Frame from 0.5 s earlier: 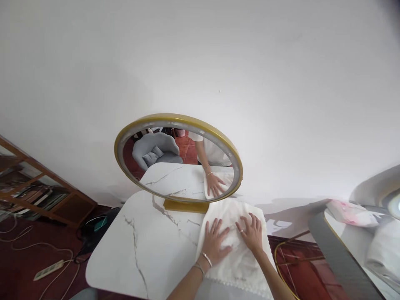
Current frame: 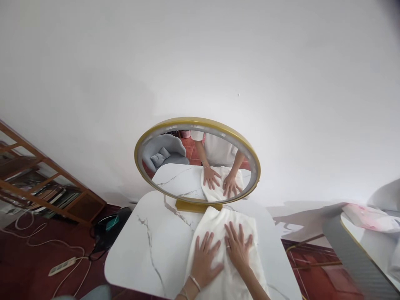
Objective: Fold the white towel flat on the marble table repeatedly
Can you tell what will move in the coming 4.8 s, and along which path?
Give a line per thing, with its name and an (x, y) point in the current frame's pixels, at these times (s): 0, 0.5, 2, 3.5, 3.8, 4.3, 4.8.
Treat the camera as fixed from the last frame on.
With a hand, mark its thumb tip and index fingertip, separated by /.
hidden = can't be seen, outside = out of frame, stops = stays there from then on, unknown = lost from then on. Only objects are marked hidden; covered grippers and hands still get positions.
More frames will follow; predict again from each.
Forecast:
white towel: (225, 254) (183, 260) (183, 253) (148, 235) (142, 253) (150, 230) (157, 265)
left hand: (222, 267)/(221, 243) (178, 270)/(179, 249) (177, 266)/(178, 241) (148, 237)/(148, 221) (137, 276)/(139, 254) (145, 225)/(150, 215) (150, 268)/(156, 253)
right hand: (228, 238)/(225, 226) (188, 241)/(185, 230) (187, 243)/(191, 229) (151, 220)/(152, 209) (144, 257)/(141, 243) (154, 216)/(154, 209) (163, 257)/(159, 246)

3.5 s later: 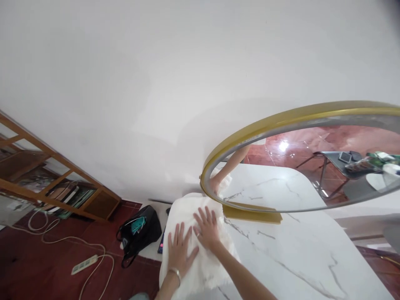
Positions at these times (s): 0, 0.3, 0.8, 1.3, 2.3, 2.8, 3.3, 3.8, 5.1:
white towel: (197, 244) (195, 267) (196, 238) (219, 282) (301, 293) (287, 282) (277, 239) (266, 159) (273, 156)
left hand: (195, 245)/(192, 227) (194, 294)/(193, 269) (188, 232)/(191, 220) (209, 285)/(215, 267) (273, 238)/(268, 228) (248, 252)/(254, 245) (231, 215)/(232, 207) (230, 154)/(219, 139) (233, 141)/(228, 128)
right hand: (196, 227)/(194, 213) (199, 272)/(194, 255) (198, 222)/(195, 213) (223, 272)/(216, 259) (352, 295)/(359, 296) (322, 277)/(327, 271) (338, 235)/(343, 239) (305, 154)/(316, 141) (293, 156)/(277, 156)

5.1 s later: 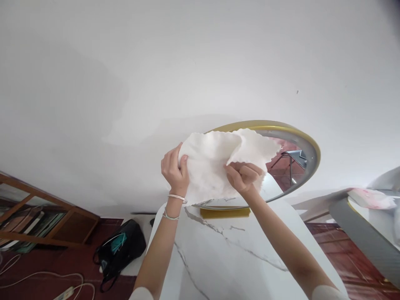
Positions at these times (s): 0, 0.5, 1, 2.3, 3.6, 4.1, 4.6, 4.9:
white towel: (219, 165) (225, 159) (234, 158) (220, 172) (243, 162) (231, 170) (274, 180) (255, 206)
left hand: (184, 156)/(183, 144) (203, 149)/(204, 136) (210, 144)/(212, 138) (186, 160)/(185, 150) (221, 144)/(223, 140) (210, 161)/(213, 160) (272, 177)/(277, 180) (252, 207)/(255, 211)
right hand: (236, 163)/(222, 164) (237, 158)/(246, 139) (261, 152)/(285, 137) (223, 159)/(220, 151) (261, 148)/(256, 143) (242, 160)/(235, 155) (286, 178)/(286, 172) (267, 202)/(261, 199)

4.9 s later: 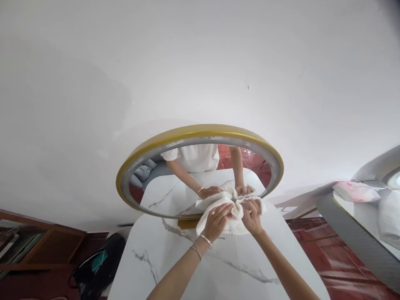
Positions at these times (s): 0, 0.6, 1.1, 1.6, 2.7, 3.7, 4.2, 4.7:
white towel: (231, 214) (226, 219) (225, 214) (226, 175) (215, 220) (200, 201) (199, 226) (194, 217)
left hand: (227, 217)/(231, 221) (221, 221)/(223, 222) (215, 205)/(220, 212) (199, 160)/(209, 159) (199, 219)/(204, 216) (177, 189)/(183, 183) (181, 222)/(186, 221) (174, 212)/(180, 210)
right hand: (244, 209)/(238, 206) (235, 219)/(230, 214) (244, 207)/(238, 205) (248, 161)/(244, 152) (217, 215)/(217, 215) (220, 190)/(215, 183) (213, 219)/(203, 218) (213, 211)/(202, 206)

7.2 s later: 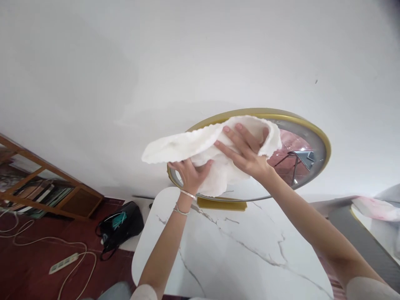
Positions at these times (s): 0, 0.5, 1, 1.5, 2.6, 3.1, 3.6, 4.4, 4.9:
white towel: (214, 152) (199, 168) (200, 200) (205, 222) (205, 222) (206, 229) (214, 219) (250, 287) (235, 266)
left hand: (212, 161)/(187, 147) (192, 175)/(178, 167) (198, 203)/(194, 199) (189, 214)/(180, 211) (183, 202)/(183, 203) (180, 208)/(179, 209) (172, 207)/(170, 208) (189, 239)/(190, 250) (222, 232)/(226, 223)
right hand: (229, 151)/(215, 143) (208, 171)/(192, 166) (203, 201)/(195, 202) (227, 211)/(224, 205) (230, 202)/(226, 203) (239, 208)/(239, 210) (263, 206)/(265, 204) (323, 272)/(321, 261) (257, 238)/(255, 230)

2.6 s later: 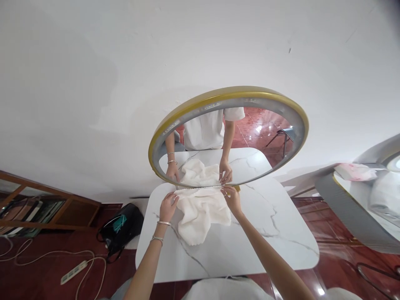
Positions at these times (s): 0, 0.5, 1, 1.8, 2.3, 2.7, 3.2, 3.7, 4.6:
white towel: (201, 212) (201, 218) (204, 209) (241, 265) (233, 245) (247, 242) (267, 218) (267, 211) (276, 236)
left hand: (178, 196)/(178, 197) (174, 204)/(174, 204) (160, 205)/(160, 205) (179, 232)/(183, 243) (219, 218)/(222, 208) (238, 227)/(240, 213) (258, 200)/(257, 187) (254, 183)/(247, 176) (275, 248)/(273, 229)
right hand: (222, 189)/(220, 190) (230, 194)/(231, 195) (250, 189)/(252, 186) (305, 239)/(303, 229) (250, 217)/(248, 210) (255, 223)/(255, 210) (266, 192)/(262, 184) (260, 183)/(258, 175) (277, 221)/(274, 208)

